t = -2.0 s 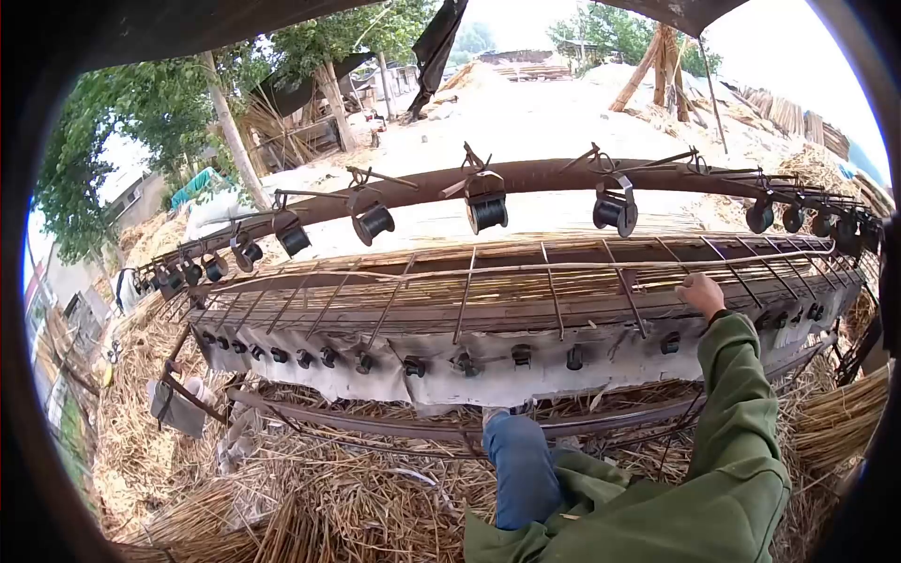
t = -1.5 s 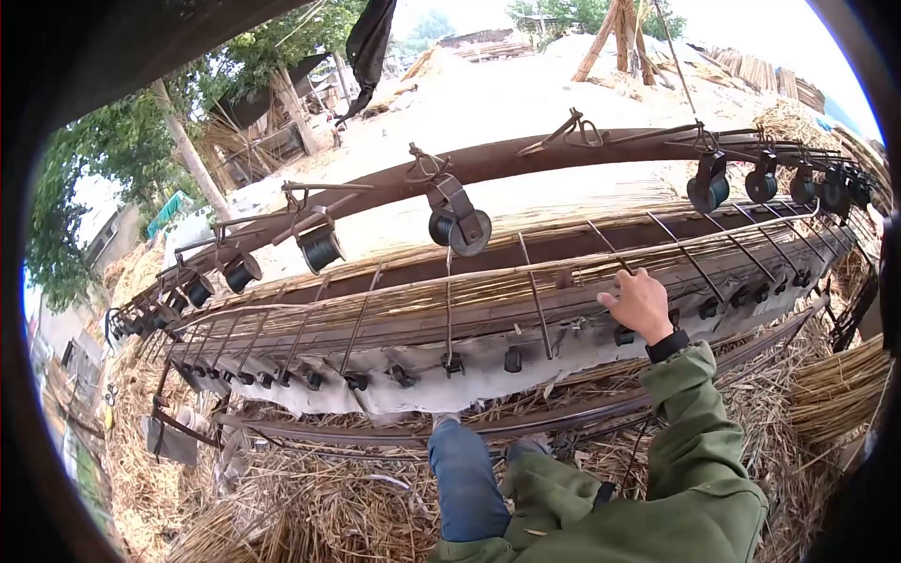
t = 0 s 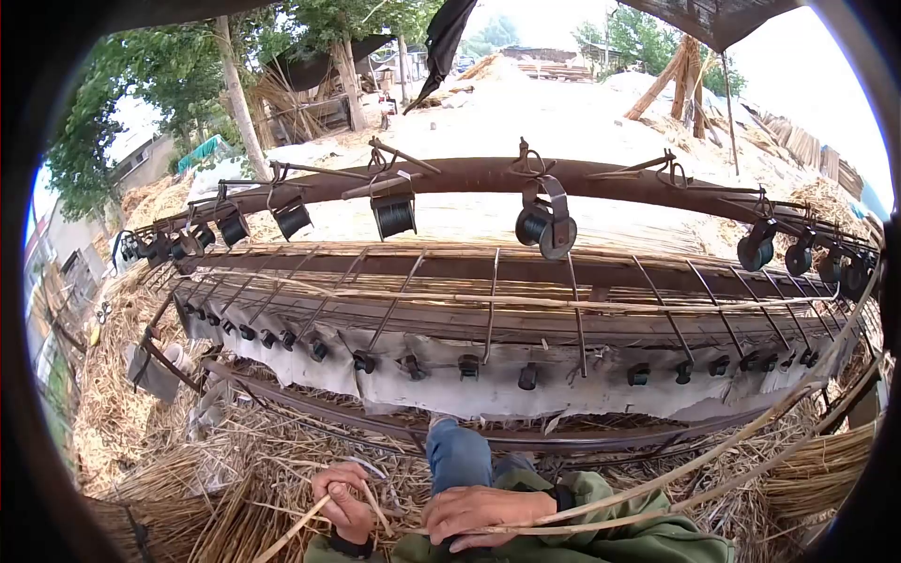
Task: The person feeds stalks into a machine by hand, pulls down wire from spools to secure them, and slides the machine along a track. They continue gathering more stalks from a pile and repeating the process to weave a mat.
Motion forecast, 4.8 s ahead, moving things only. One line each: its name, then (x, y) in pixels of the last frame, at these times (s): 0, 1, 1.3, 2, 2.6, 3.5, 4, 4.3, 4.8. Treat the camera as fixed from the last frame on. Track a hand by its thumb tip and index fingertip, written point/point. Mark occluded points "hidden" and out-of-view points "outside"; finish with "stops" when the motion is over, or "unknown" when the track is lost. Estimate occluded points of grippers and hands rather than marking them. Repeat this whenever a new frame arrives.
long reed stalk: (369, 495) (561, 392) (516, 455) (367, 344) (409, 358) (546, 278) (547, 268) (565, 266) hidden
long reed stalk: (577, 512) (619, 556) stops
long reed stalk: (591, 526) outside stops
left hand: (336, 484)/(346, 480) (476, 458)/(472, 449) (470, 466)/(468, 459) (298, 332)/(294, 319) (372, 355)/(371, 345) (442, 273)/(446, 240) (515, 292)/(503, 255) (507, 297)/(501, 259) (494, 288)/(485, 259)
right hand: (455, 544)/(437, 537) (618, 356)/(587, 359) (773, 340)/(763, 339) (733, 377)/(721, 366) (658, 400)/(636, 377) (673, 439)/(658, 441) (668, 445)/(655, 449) (664, 449)/(655, 448) (652, 466)/(637, 467)

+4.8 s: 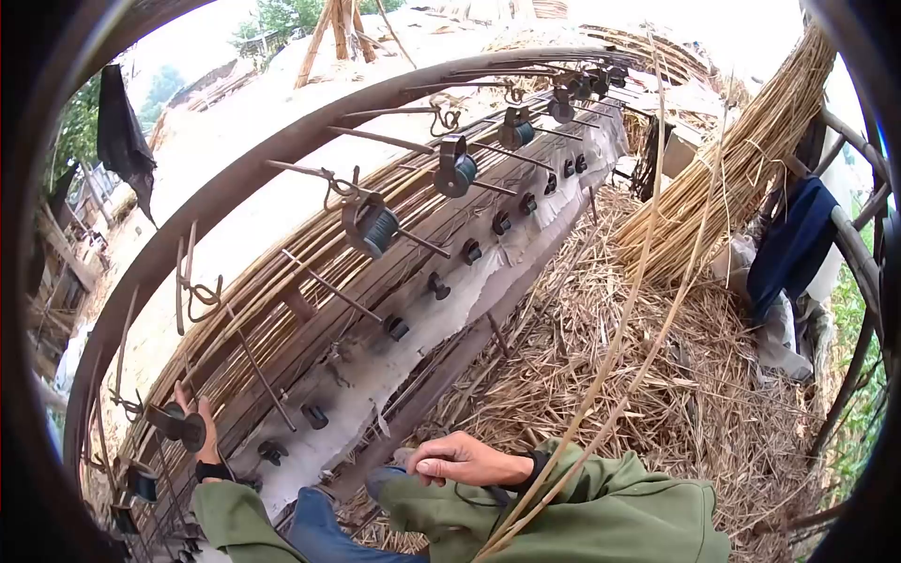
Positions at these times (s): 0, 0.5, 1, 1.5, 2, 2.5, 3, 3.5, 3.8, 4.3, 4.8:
long reed stalk: (560, 450) (560, 450) (505, 473) (453, 490) (438, 480) (418, 466) (332, 487) (278, 468) (280, 460) (285, 458) (301, 470)
long reed stalk: (580, 462) (580, 462) (520, 480) (464, 492) (465, 484) (480, 475) (449, 471) (407, 467) (412, 472) (415, 475) (452, 488)
left hand: (202, 399)/(178, 380) (196, 399)/(178, 387) (215, 447)/(211, 435) outside outside outside outside outside outside/(230, 560) (227, 559)/(235, 551) (192, 553)/(188, 544)
right hand: (425, 463)/(416, 469) (428, 479)/(428, 484) (440, 533)/(420, 530) outside (365, 545)/(388, 543) (528, 389)/(507, 426) (445, 442)/(437, 466) (354, 511)/(353, 530) (360, 525)/(357, 543) (349, 555)/(354, 561) (455, 424)/(442, 447)

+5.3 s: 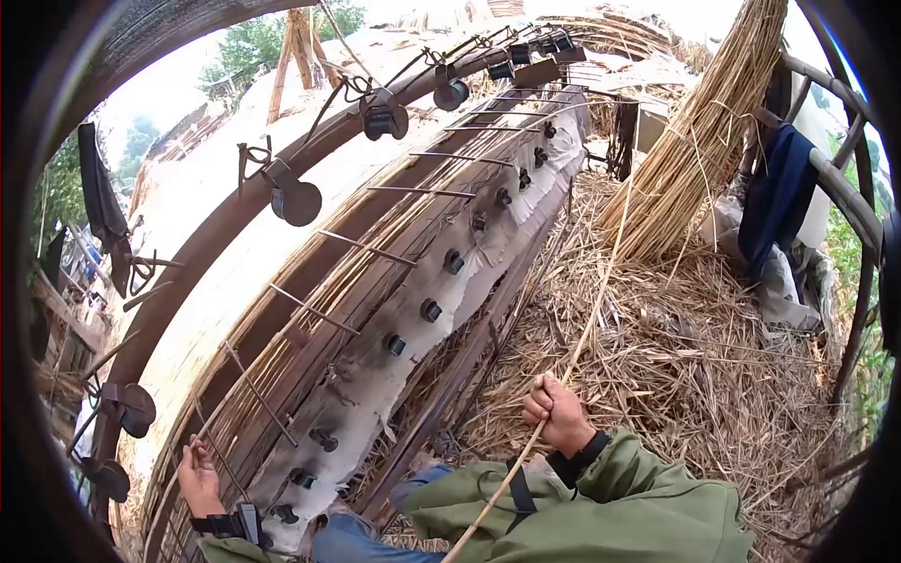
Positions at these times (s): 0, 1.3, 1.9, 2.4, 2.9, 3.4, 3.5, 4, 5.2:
long reed stalk: (246, 373) (219, 355) (197, 415) (193, 434) (219, 381) hidden hidden hidden hidden
long reed stalk: (528, 448) (522, 445) (465, 516) (448, 540) (478, 522) (433, 543) (418, 543) outside outside
left hand: (183, 442)/(190, 434) (169, 424)/(172, 413) (179, 434)/(186, 438) (208, 437)/(190, 428) (213, 421)/(201, 419) (210, 426)/(190, 423) (214, 426)/(198, 426) outside outside/(220, 562)
right hand: (548, 374)/(541, 386) (548, 370)/(541, 379) (536, 367)/(523, 377) (506, 405)/(521, 424) (547, 363)/(537, 374) (548, 357)/(554, 383) (537, 356)/(546, 382) (483, 351)/(493, 375) (401, 442)/(381, 448)

